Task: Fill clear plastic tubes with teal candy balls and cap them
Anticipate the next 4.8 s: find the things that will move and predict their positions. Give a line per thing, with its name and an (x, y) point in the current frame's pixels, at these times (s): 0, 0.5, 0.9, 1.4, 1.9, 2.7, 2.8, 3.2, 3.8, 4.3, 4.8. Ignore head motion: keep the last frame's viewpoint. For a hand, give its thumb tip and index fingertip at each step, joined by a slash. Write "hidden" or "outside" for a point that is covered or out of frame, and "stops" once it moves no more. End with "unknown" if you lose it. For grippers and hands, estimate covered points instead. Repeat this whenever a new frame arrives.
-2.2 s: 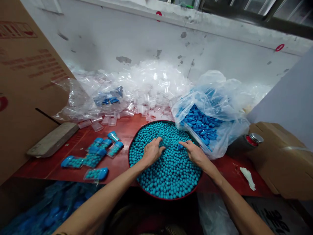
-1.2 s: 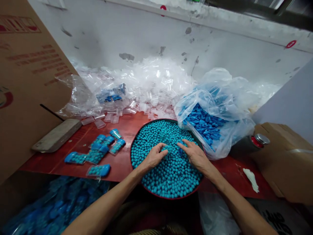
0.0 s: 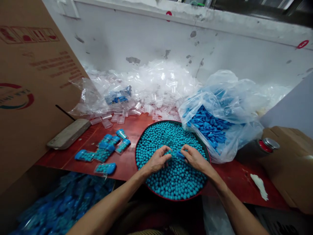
clear tube of teal candy: (172, 153) (172, 153) (169, 153) (169, 155) (169, 153) (171, 159) (171, 159) (135, 148) (111, 154) stops
blue plastic cap: (180, 155) (175, 152) (171, 149) (171, 151) (171, 150) (172, 151) (172, 152) (139, 144) (113, 148) stops
left hand: (172, 156)/(172, 153) (175, 157)/(175, 147) (172, 152)/(172, 144) (173, 154)/(174, 148) (173, 153)/(172, 146) (175, 153)/(174, 149) (175, 155)/(176, 151) (139, 147)/(140, 141) (170, 142)/(171, 138) stops
right hand: (180, 151)/(182, 156) (176, 147)/(178, 152) (174, 150)/(174, 150) (174, 152)/(174, 154) (180, 144)/(181, 139) (166, 166)/(173, 147) (167, 166)/(174, 148) (165, 170)/(165, 151) (203, 134)/(199, 129) (195, 122)/(198, 118) (192, 125)/(194, 120)

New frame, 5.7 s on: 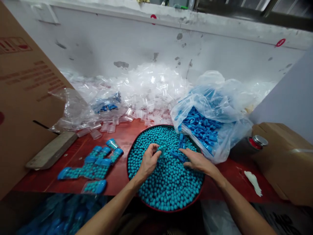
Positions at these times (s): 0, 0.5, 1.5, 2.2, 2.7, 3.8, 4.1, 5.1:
clear tube of teal candy: (160, 149) (161, 157) (162, 159) (162, 160) (162, 162) (165, 167) (165, 169) (86, 172)
blue plastic cap: (180, 155) (175, 146) (165, 155) (165, 156) (164, 158) (165, 160) (165, 161) (88, 164)
left hand: (161, 151)/(160, 149) (163, 160)/(162, 154) (164, 163)/(164, 154) (164, 164)/(164, 152) (165, 164)/(165, 152) (167, 167)/(167, 157) (167, 166)/(166, 160) (162, 150)/(159, 143)
right hand: (184, 162)/(179, 150) (173, 149)/(171, 146) (170, 160)/(166, 155) (169, 161)/(165, 159) (168, 162)/(167, 163) (160, 177)/(163, 156) (159, 179)/(162, 159) (181, 145)/(180, 147)

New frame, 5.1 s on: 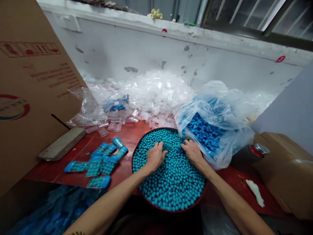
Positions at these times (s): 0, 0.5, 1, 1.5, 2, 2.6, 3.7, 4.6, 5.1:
clear tube of teal candy: hidden (168, 150) (166, 149) (165, 152) (165, 155) (164, 158) (161, 164) (166, 166) (114, 149)
blue plastic cap: hidden (177, 154) (178, 145) (173, 156) (171, 153) (166, 154) (162, 158) (166, 159) (118, 145)
left hand: (166, 151)/(164, 144) (170, 151)/(169, 147) (167, 152)/(166, 149) (165, 152)/(164, 149) (165, 154)/(164, 151) (168, 155)/(167, 150) (166, 161)/(167, 155) (168, 162)/(169, 156) (123, 149)/(121, 139)
right hand: (184, 148)/(184, 150) (182, 156)/(180, 156) (176, 149)/(175, 145) (178, 156)/(174, 154) (175, 155)/(172, 155) (170, 158)/(166, 157) (173, 163)/(168, 155) (160, 174)/(166, 156) (175, 163)/(171, 159)

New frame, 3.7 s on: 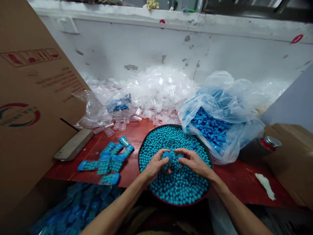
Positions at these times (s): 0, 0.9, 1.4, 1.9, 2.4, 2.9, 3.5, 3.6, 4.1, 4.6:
clear tube of teal candy: (166, 161) (171, 163) (120, 148) (111, 164) stops
blue plastic cap: (167, 155) (170, 156) (123, 145) (115, 159) stops
clear tube of teal candy: hidden hidden hidden hidden (172, 140) (172, 141) (171, 145) (171, 147) (171, 156) (167, 162)
blue plastic cap: hidden hidden hidden hidden (184, 137) (184, 138) (174, 142) (173, 144) (172, 151) (168, 155)
left hand: (171, 157)/(171, 152) (173, 159)/(173, 153) (128, 148)/(126, 139) (173, 143)/(170, 138) (173, 144)/(173, 140) (172, 142)/(173, 143) (174, 145)/(174, 142) (175, 147)/(174, 140) (176, 154)/(174, 147) (170, 155)/(169, 152)
right hand: (177, 159)/(173, 152) (166, 171)/(171, 152) (180, 159)/(176, 155) (190, 145)/(193, 145) (183, 141)/(183, 137) (183, 140)/(179, 138) (178, 142)/(176, 144) (177, 144)/(174, 146) (170, 164)/(172, 150) (177, 159)/(173, 152)

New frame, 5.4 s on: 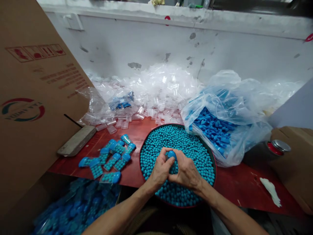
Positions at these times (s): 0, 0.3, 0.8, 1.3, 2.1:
clear tube of teal candy: (172, 163) (171, 164) (173, 169) (169, 165) (119, 152)
blue plastic cap: (171, 155) (170, 157) (172, 161) (168, 158) (122, 148)
candy tube with blue cap: (130, 149) (130, 149) (130, 149) (130, 149) (117, 166)
candy tube with blue cap: (122, 162) (122, 162) (122, 162) (122, 162) (113, 175)
left hand: (175, 158)/(174, 152) (174, 160)/(173, 154) (176, 165)/(174, 158) (171, 164)/(170, 152) (119, 151)/(122, 143)
right hand: (169, 171)/(170, 152) (168, 177)/(168, 153) (173, 179)/(170, 159) (167, 176)/(168, 154) (123, 164)/(119, 151)

